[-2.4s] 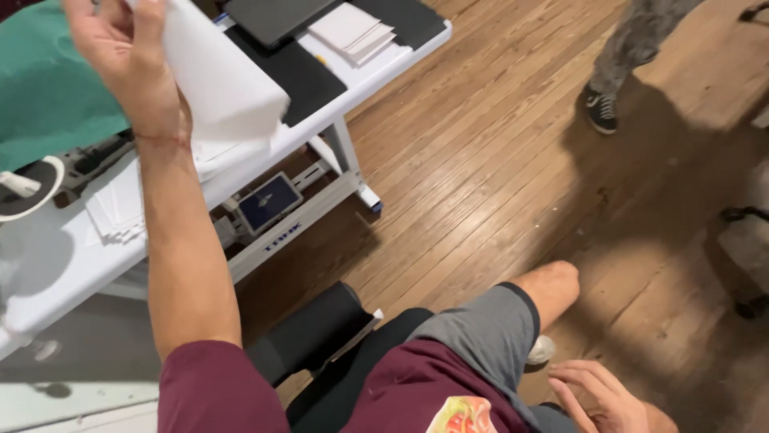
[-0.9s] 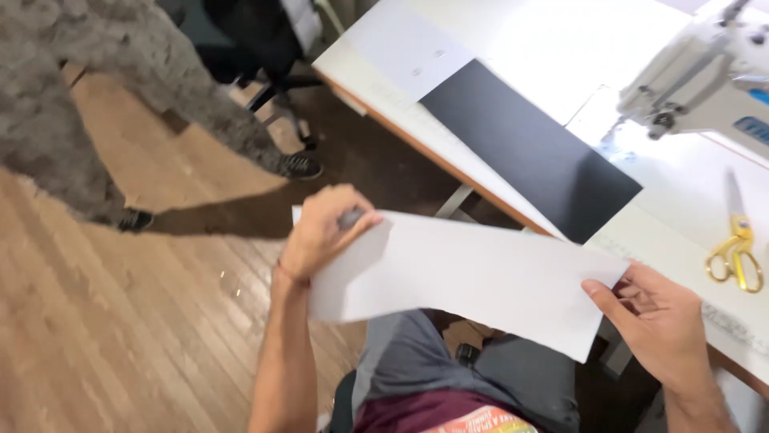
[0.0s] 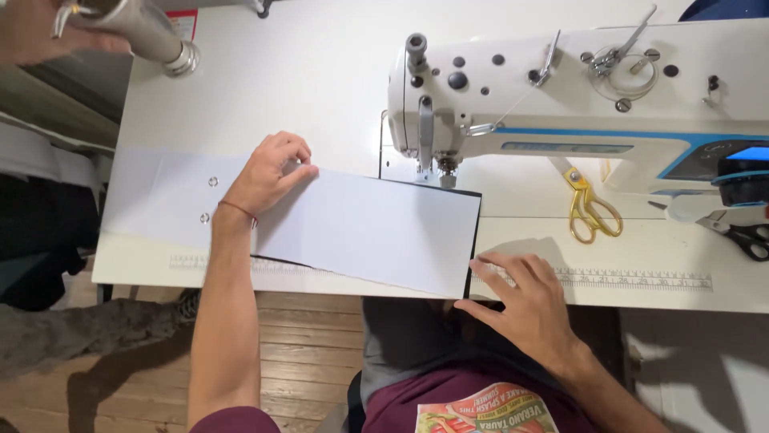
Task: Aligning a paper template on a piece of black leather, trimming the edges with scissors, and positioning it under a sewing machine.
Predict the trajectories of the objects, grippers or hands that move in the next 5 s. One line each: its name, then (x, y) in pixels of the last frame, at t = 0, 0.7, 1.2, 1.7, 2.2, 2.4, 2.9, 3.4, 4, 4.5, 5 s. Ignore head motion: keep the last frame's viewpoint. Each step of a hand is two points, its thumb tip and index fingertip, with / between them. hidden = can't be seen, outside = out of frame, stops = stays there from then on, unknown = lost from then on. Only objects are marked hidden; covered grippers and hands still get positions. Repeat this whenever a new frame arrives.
white rectangular template sheet: (354, 229) (356, 220) (359, 221) (356, 216) (337, 217) (333, 215) (321, 215) (300, 205) stops
black leather piece with white eyelet panel: (198, 204) (198, 204) (198, 204) (198, 204) (190, 210) (189, 212) (177, 219) (165, 215) (166, 208) stops
left hand: (317, 170)/(307, 167) (445, 302)/(469, 224) (455, 295)/(472, 225) (453, 290)/(469, 220) (443, 269)/(452, 209) (443, 265)/(459, 208) (429, 265)/(442, 199) (410, 251)/(423, 186) stops
right hand: (459, 297)/(472, 263) (469, 293)/(487, 268) (476, 304)/(474, 278) (474, 310)/(472, 284) (465, 301)/(456, 275) (462, 300)/(452, 273) (448, 296)/(444, 268) (425, 308)/(426, 254) (423, 314)/(423, 254) (424, 316)/(424, 254) (429, 304)/(423, 253)

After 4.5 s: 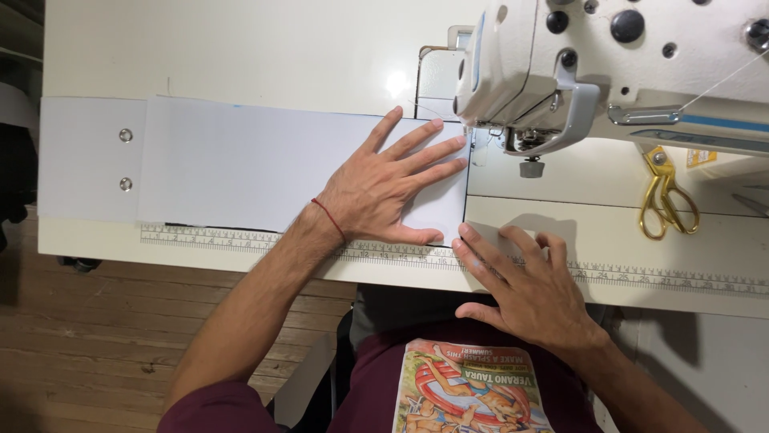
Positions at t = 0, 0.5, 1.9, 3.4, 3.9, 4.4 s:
left hand: (444, 241)/(467, 158) (449, 242)/(465, 158) (451, 242)/(464, 153) (444, 262)/(458, 175) (459, 247)/(463, 237) (458, 246)/(468, 237)
right hand: (453, 312)/(459, 245) (460, 301)/(460, 243) (700, 227)/(755, 206) (467, 282)/(467, 255) stops

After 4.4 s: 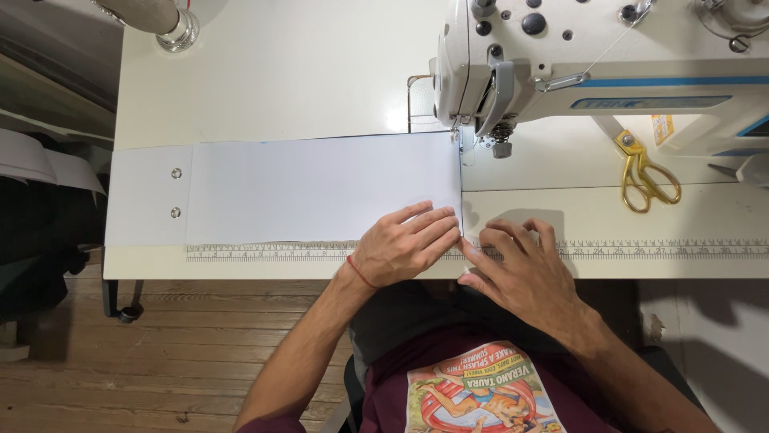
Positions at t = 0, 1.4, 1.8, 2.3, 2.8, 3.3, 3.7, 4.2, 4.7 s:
white rectangular template sheet: (327, 189) (327, 184) (327, 176) (327, 167) (326, 157) (324, 147) (319, 138) (319, 129) (317, 119)
black leather piece with white eyelet panel: (173, 194) (178, 186) (180, 177) (181, 169) (181, 159) (180, 152) (177, 143) (176, 136) (177, 128)
left hand: (453, 235)/(462, 228) (445, 228)/(464, 191) (446, 219)/(463, 184) (447, 209)/(462, 175) (445, 198)/(456, 164) (447, 185)/(444, 156) (445, 175)/(440, 149) (442, 166)/(439, 131) (442, 157)/(435, 124)
right hand: (463, 273)/(463, 244) (458, 268)/(458, 233) (447, 284)/(458, 228) (451, 288)/(462, 222) (447, 277)/(462, 212) (446, 264)/(460, 202) (447, 248)/(457, 189) (448, 235)/(457, 171) (446, 224)/(457, 158)

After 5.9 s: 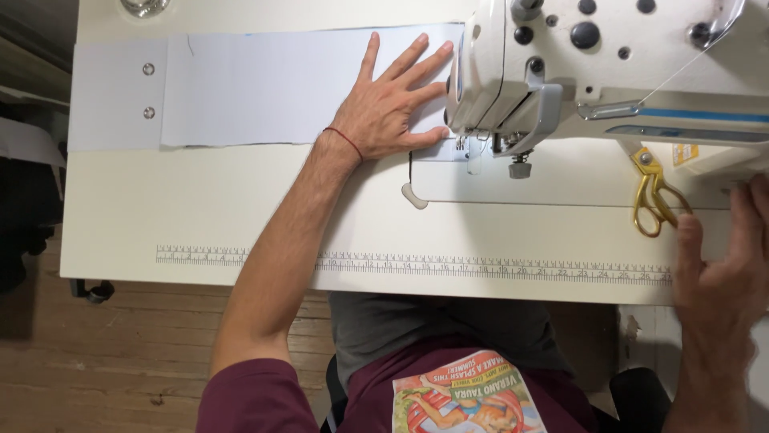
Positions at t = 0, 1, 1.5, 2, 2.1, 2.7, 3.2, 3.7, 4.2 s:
white rectangular template sheet: (311, 87) (306, 89) (243, 124) (219, 148) (224, 156) (223, 151) stops
black leather piece with white eyelet panel: (147, 91) (141, 97) (86, 185) (68, 220) (74, 226) (66, 226) stops
gold-handled scissors: (650, 178) (659, 192) (627, 238) (408, 226) (402, 209) (392, 168) (309, 99) (307, 61) (306, 73)
left hand: (448, 131)/(442, 97) (447, 130)/(444, 89) (384, 116)/(378, 60) (339, 84)/(300, 8) (337, 88)/(306, 26) (295, 28)/(303, 25) (290, 13)/(292, 17) outside (141, 61)/(141, 70)
right hand: (689, 215)/(736, 185) (662, 235)/(676, 222) (637, 286)/(659, 256) (446, 235)/(408, 270) (436, 213)/(399, 254) (401, 183)/(380, 210) (323, 95)/(302, 136) (304, 82)/(301, 101) (289, 114)/(302, 117)

